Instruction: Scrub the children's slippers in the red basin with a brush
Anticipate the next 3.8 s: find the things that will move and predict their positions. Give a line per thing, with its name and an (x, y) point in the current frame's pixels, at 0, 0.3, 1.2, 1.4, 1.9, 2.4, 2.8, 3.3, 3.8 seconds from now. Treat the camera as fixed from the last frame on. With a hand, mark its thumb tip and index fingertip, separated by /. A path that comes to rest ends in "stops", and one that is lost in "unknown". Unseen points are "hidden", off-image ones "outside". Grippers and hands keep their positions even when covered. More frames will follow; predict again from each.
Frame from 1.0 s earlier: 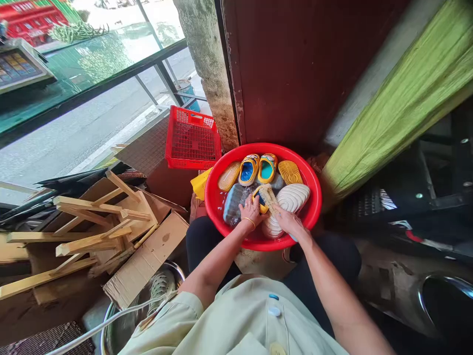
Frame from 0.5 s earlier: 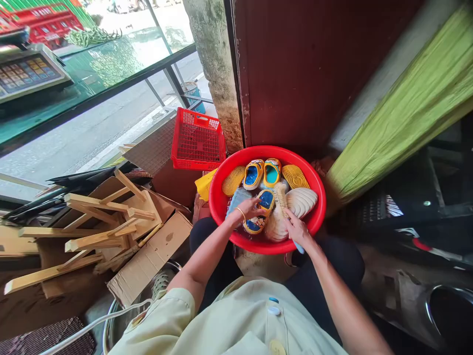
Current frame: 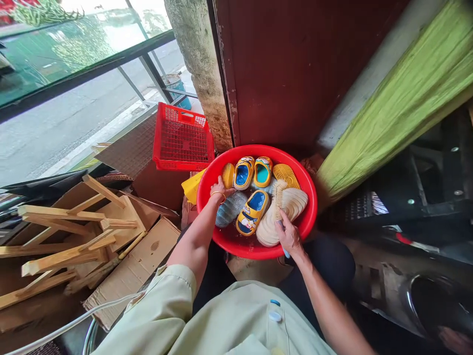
scrub brush with blue handle: (279, 211) (281, 215) (272, 199) (264, 207) (281, 216) (271, 220) (274, 210) (277, 206) (284, 211)
plain yellow slipper: (228, 177) (224, 185) (248, 221) (245, 222) (254, 231) (243, 233) (246, 229) (247, 229) (249, 219)
left hand: (234, 192)/(220, 179) (231, 188)/(219, 178) (249, 223)/(246, 206) (249, 226)/(245, 204) (257, 237)/(242, 205) (246, 221)/(243, 209) (240, 211)/(246, 209) (227, 204)/(246, 210) (254, 223)/(247, 204)
right hand: (277, 223)/(279, 211) (278, 223)/(280, 211) (270, 211)/(269, 199) (273, 226)/(268, 211) (282, 229)/(280, 214) (273, 236)/(269, 219) (274, 225)/(272, 210) (275, 224)/(274, 208) (279, 223)/(281, 208)

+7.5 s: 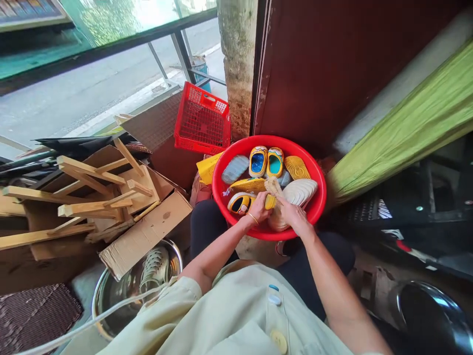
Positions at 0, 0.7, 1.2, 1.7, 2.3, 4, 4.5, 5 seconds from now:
scrub brush with blue handle: (278, 195) (276, 195) (271, 198) (272, 202) (308, 211) (284, 211) (298, 225) (295, 200)
plain yellow slipper: (268, 201) (258, 206) (257, 211) (258, 209) (252, 204) stops
white clog: (295, 200) (295, 200) (295, 200) (295, 200) (303, 202) hidden (278, 192) (284, 192)
left hand: (269, 209)/(272, 195) (266, 202)/(266, 189) (266, 197)/(265, 192) (267, 198)/(263, 185) (279, 200)/(281, 190) unknown
right hand: (282, 205)/(278, 196) (278, 204)/(277, 196) (274, 208)/(271, 201) (275, 211)/(272, 206) (303, 212)/(310, 207) (281, 201)/(279, 200) (296, 225)/(289, 221) (293, 204)/(290, 194)

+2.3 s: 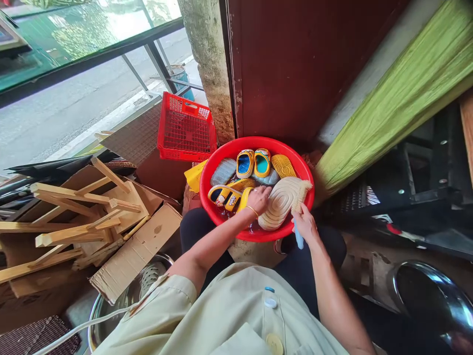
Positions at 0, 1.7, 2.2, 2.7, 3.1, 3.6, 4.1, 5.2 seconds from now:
scrub brush with blue handle: (299, 209) (275, 212) (288, 224) (285, 200) (284, 203) (286, 204) (287, 202) (256, 215)
white clog: (282, 203) hidden (261, 195) (270, 196) stops
light blue slipper: (223, 172) (223, 172) (223, 172) (223, 172) (229, 161) (235, 156) (238, 152) (234, 189)
right hand: (294, 211)/(301, 204) (270, 203)/(269, 202) (286, 226)/(280, 221) (282, 204)/(279, 194) (283, 206)/(280, 197) (285, 206)/(286, 197) (286, 206)/(288, 196) (253, 219)/(250, 207)

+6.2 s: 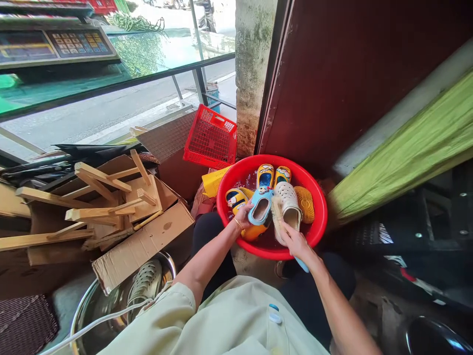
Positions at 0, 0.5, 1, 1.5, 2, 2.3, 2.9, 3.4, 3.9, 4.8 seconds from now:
scrub brush with blue handle: (275, 204) (278, 201) (304, 224) (295, 215) (291, 216) (282, 214) (271, 212) (285, 229) stops
light blue slipper: (260, 206) (262, 203) (277, 199) (277, 208) (272, 217) (270, 228) (262, 226) (261, 215) stops
left hand: (256, 206)/(260, 197) (258, 211)/(256, 194) (265, 215)/(265, 203) (270, 220)/(271, 208) (272, 217)/(271, 202) (268, 229)/(272, 219) (255, 224)/(258, 214) (251, 211)/(253, 199) (268, 230)/(268, 207) (260, 216)/(264, 204)

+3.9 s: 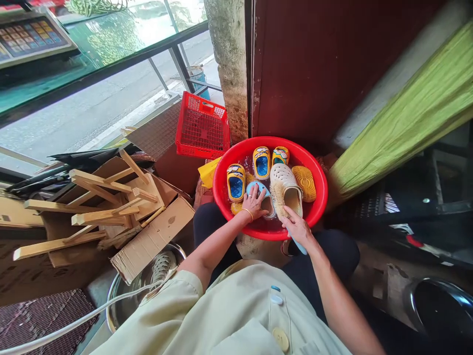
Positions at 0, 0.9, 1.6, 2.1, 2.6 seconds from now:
scrub brush with blue handle: (285, 212) (286, 211) (261, 210) (272, 202) (285, 203)
left hand: (267, 213)/(265, 191) (258, 200)/(262, 188) (255, 188)/(264, 197) unknown
right hand: (282, 218)/(283, 206) (284, 217)/(285, 206) (267, 222)/(263, 211) (268, 211)/(265, 201) (283, 208)/(282, 199)

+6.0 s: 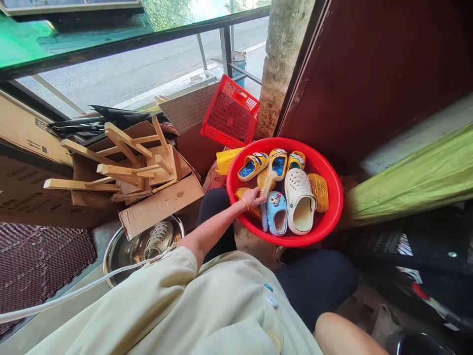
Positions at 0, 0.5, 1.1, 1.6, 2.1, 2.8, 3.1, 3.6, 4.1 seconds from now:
scrub brush with blue handle: (264, 195) (265, 192) (290, 203) (302, 208) (302, 206) (316, 186) (325, 185) (294, 206) hidden
plain yellow slipper: (248, 200) (248, 200) (254, 199) (261, 197) (272, 181) (292, 196) (288, 192) (273, 191) (266, 190)
left hand: (266, 197)/(260, 197) (266, 192)/(261, 194) (265, 214)/(271, 200) (248, 204)/(261, 190) (253, 185)/(271, 170) (275, 199)/(279, 188) (269, 180)/(272, 179) (261, 179)/(265, 182) (262, 180)/(267, 185)

